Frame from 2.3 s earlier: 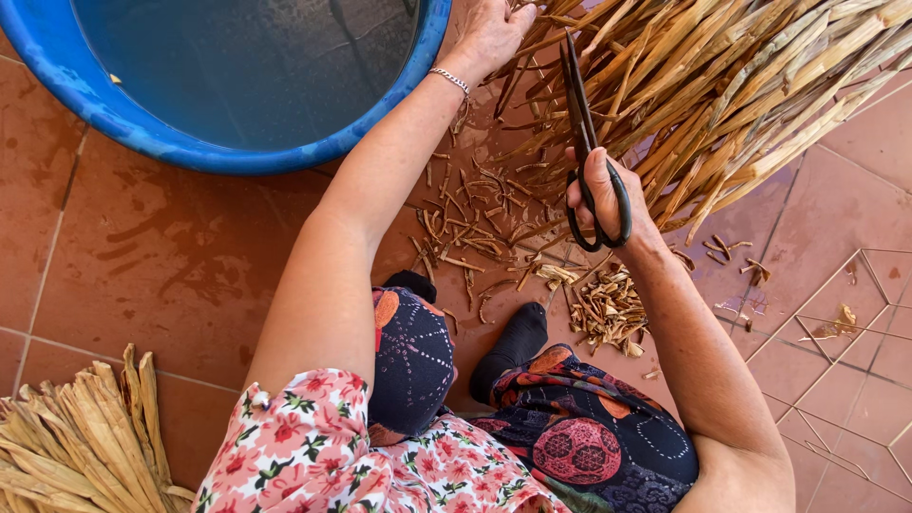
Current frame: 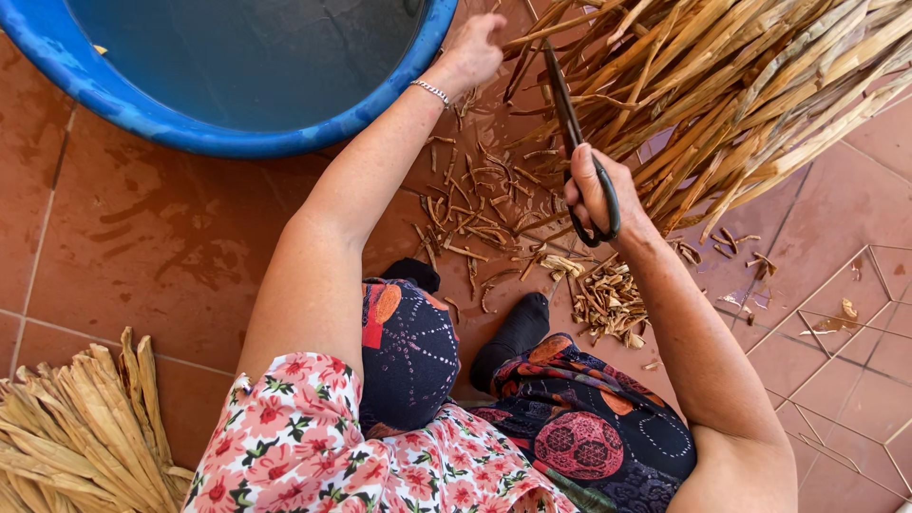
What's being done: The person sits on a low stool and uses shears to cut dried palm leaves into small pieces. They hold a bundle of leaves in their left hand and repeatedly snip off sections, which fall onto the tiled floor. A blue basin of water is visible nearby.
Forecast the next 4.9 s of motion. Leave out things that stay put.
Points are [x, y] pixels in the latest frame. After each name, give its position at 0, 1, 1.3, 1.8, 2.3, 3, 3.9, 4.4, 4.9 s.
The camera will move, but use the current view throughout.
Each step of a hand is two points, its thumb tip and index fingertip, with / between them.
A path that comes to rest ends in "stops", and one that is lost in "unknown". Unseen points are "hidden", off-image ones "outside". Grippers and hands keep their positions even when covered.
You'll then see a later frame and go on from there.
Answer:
black metal shears: [579, 154] [565, 161] [567, 163] [575, 168] [579, 169] [563, 158] [555, 161] [561, 171] [601, 178]
left hand: [504, 38]/outside [494, 84]/[500, 57] [478, 75]/[484, 58] [521, 62]/[523, 11] [552, 47]/[543, 31] [498, 73]/[496, 77] [494, 103]/[495, 109] [481, 118]/[482, 109] [514, 124]/[508, 71]
right hand: [580, 144]/[564, 169] [558, 150]/[559, 182] [562, 149]/[563, 187] [574, 152]/[567, 191] [579, 161]/[574, 202] [561, 162]/[556, 183] [543, 164]/[550, 187] [551, 166]/[556, 198] [601, 170]/[583, 184]

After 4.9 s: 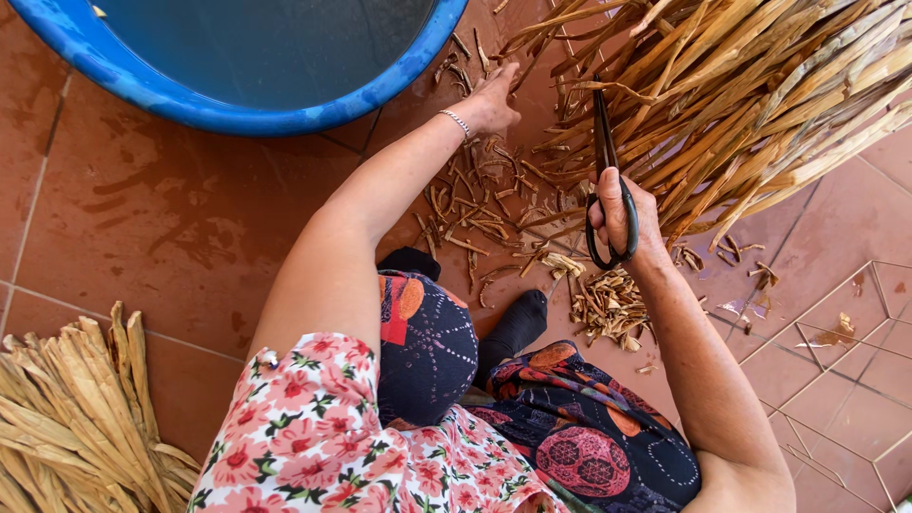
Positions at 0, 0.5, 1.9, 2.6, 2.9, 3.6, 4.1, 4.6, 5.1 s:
black metal shears: [608, 178] [565, 197] [619, 185] [579, 176] [584, 194] [583, 184] [576, 181] [783, 335] [586, 406]
left hand: [523, 117]/[520, 61] [504, 134]/[502, 137] [549, 76]/[547, 72] [537, 81]/[534, 86] [533, 83]/[531, 87] [526, 69]/[523, 73] [514, 74]/[512, 92] [468, 144]/[470, 138] [495, 205]/[493, 186]
right hand: [609, 170]/[588, 184] [561, 196]/[560, 199] [623, 185]/[600, 183] [579, 172]/[576, 208] [582, 200]/[574, 200] [595, 172]/[563, 178] [564, 170]/[550, 179] [757, 307]/[734, 275] [564, 390]/[582, 398]

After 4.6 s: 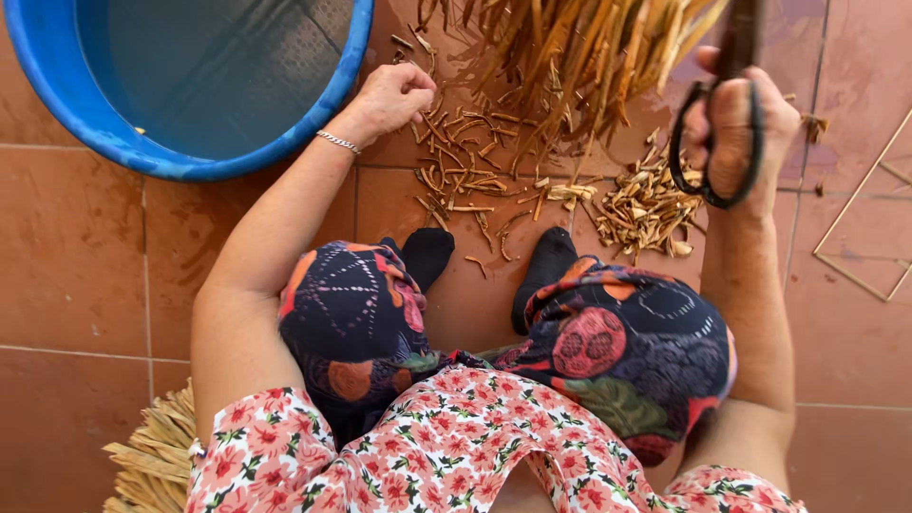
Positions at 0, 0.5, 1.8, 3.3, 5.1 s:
black metal shears: [731, 78] [696, 338] [789, 350] stops
large bundle of golden-brown palm leaves: [584, 50] [584, 50] [584, 50] outside [696, 9]
left hand: [428, 96]/[431, 93] [454, 125]/[449, 113] [391, 141]/[388, 126] [518, 38]/outside outside
right hand: [730, 87]/[703, 75] [641, 316]/[666, 319] [681, 36]/[673, 23] [660, 9]/[640, 1] [651, 168]/[649, 148]

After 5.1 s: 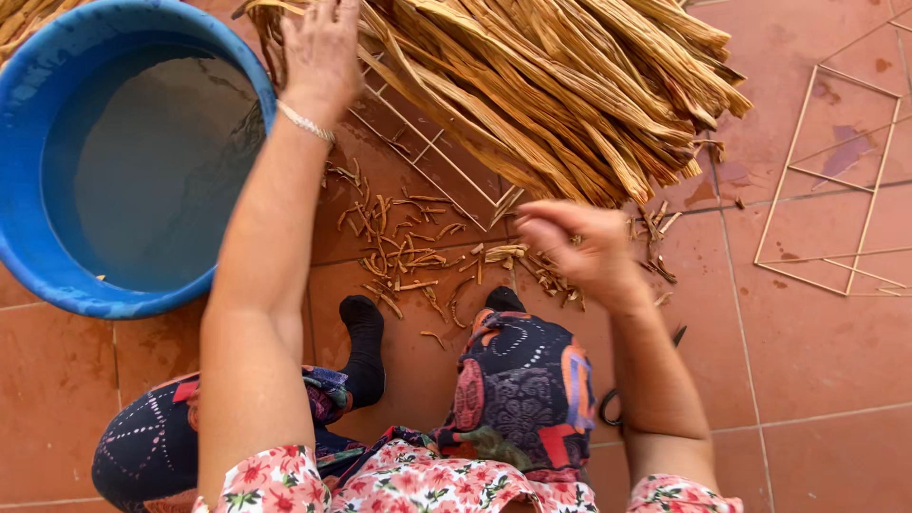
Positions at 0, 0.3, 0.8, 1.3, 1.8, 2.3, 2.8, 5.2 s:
large bundle of golden-brown palm leaves: [542, 86] [515, 60] [519, 39] [511, 24] [525, 19] outside [562, 2] hidden
left hand: [343, 44]/outside [441, 98]/[420, 65] [453, 129]/[422, 68] [455, 138]/[423, 71] [460, 123]/[427, 61] [432, 124]/[422, 94] [440, 78]/[391, 41] [282, 218]/[262, 191]
right hand: [529, 228]/[526, 209] [554, 119]/outside outside unknown

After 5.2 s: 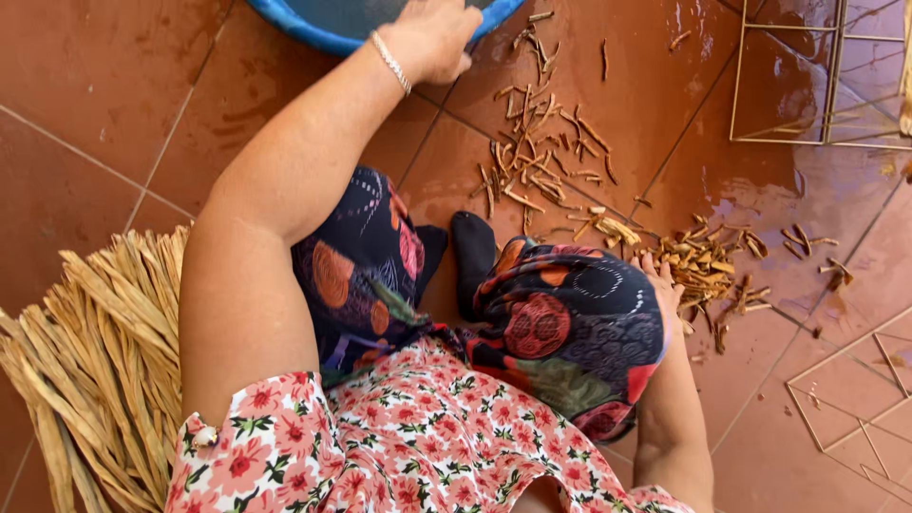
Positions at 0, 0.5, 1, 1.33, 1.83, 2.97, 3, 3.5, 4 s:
heap of palm leaf clippings: [539, 157] [539, 157] [529, 156] [572, 195] [672, 268] [702, 234] stops
left hand: [463, 69]/[464, 29] [446, 80]/[461, 36] [436, 89]/[455, 43] [423, 88]/[444, 47] [405, 80]/[422, 43] [422, 83]/[434, 52] [422, 82]/[433, 52] [428, 79]/[437, 49] [431, 82]/[441, 52]
right hand: [611, 285]/[622, 274] [588, 83]/[599, 62] [474, 77]/[493, 41] [488, 206]/[497, 165] [600, 258]/[613, 235] [529, 102]/[557, 72] [546, 116]/[575, 87] [623, 158]/[655, 135] [668, 90]/[696, 71]

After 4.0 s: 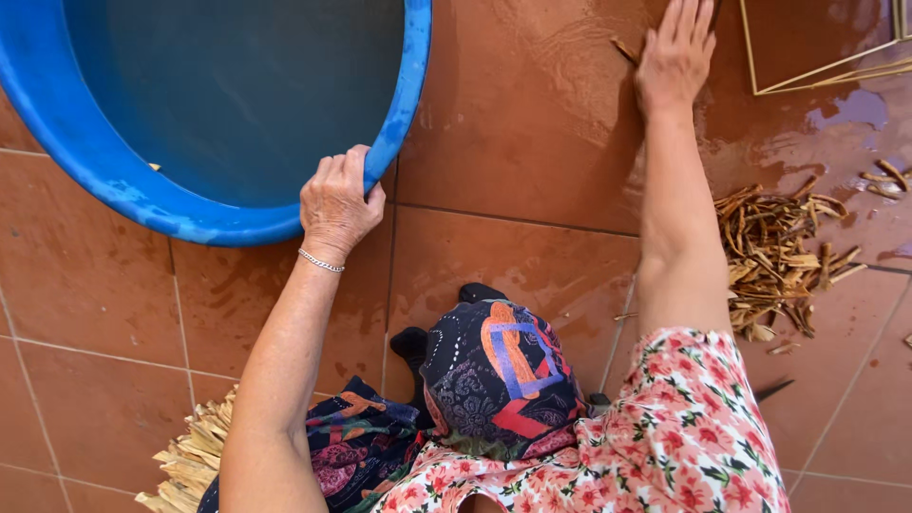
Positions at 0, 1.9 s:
left hand: [372, 183]/[365, 152] [381, 187]/[389, 145]

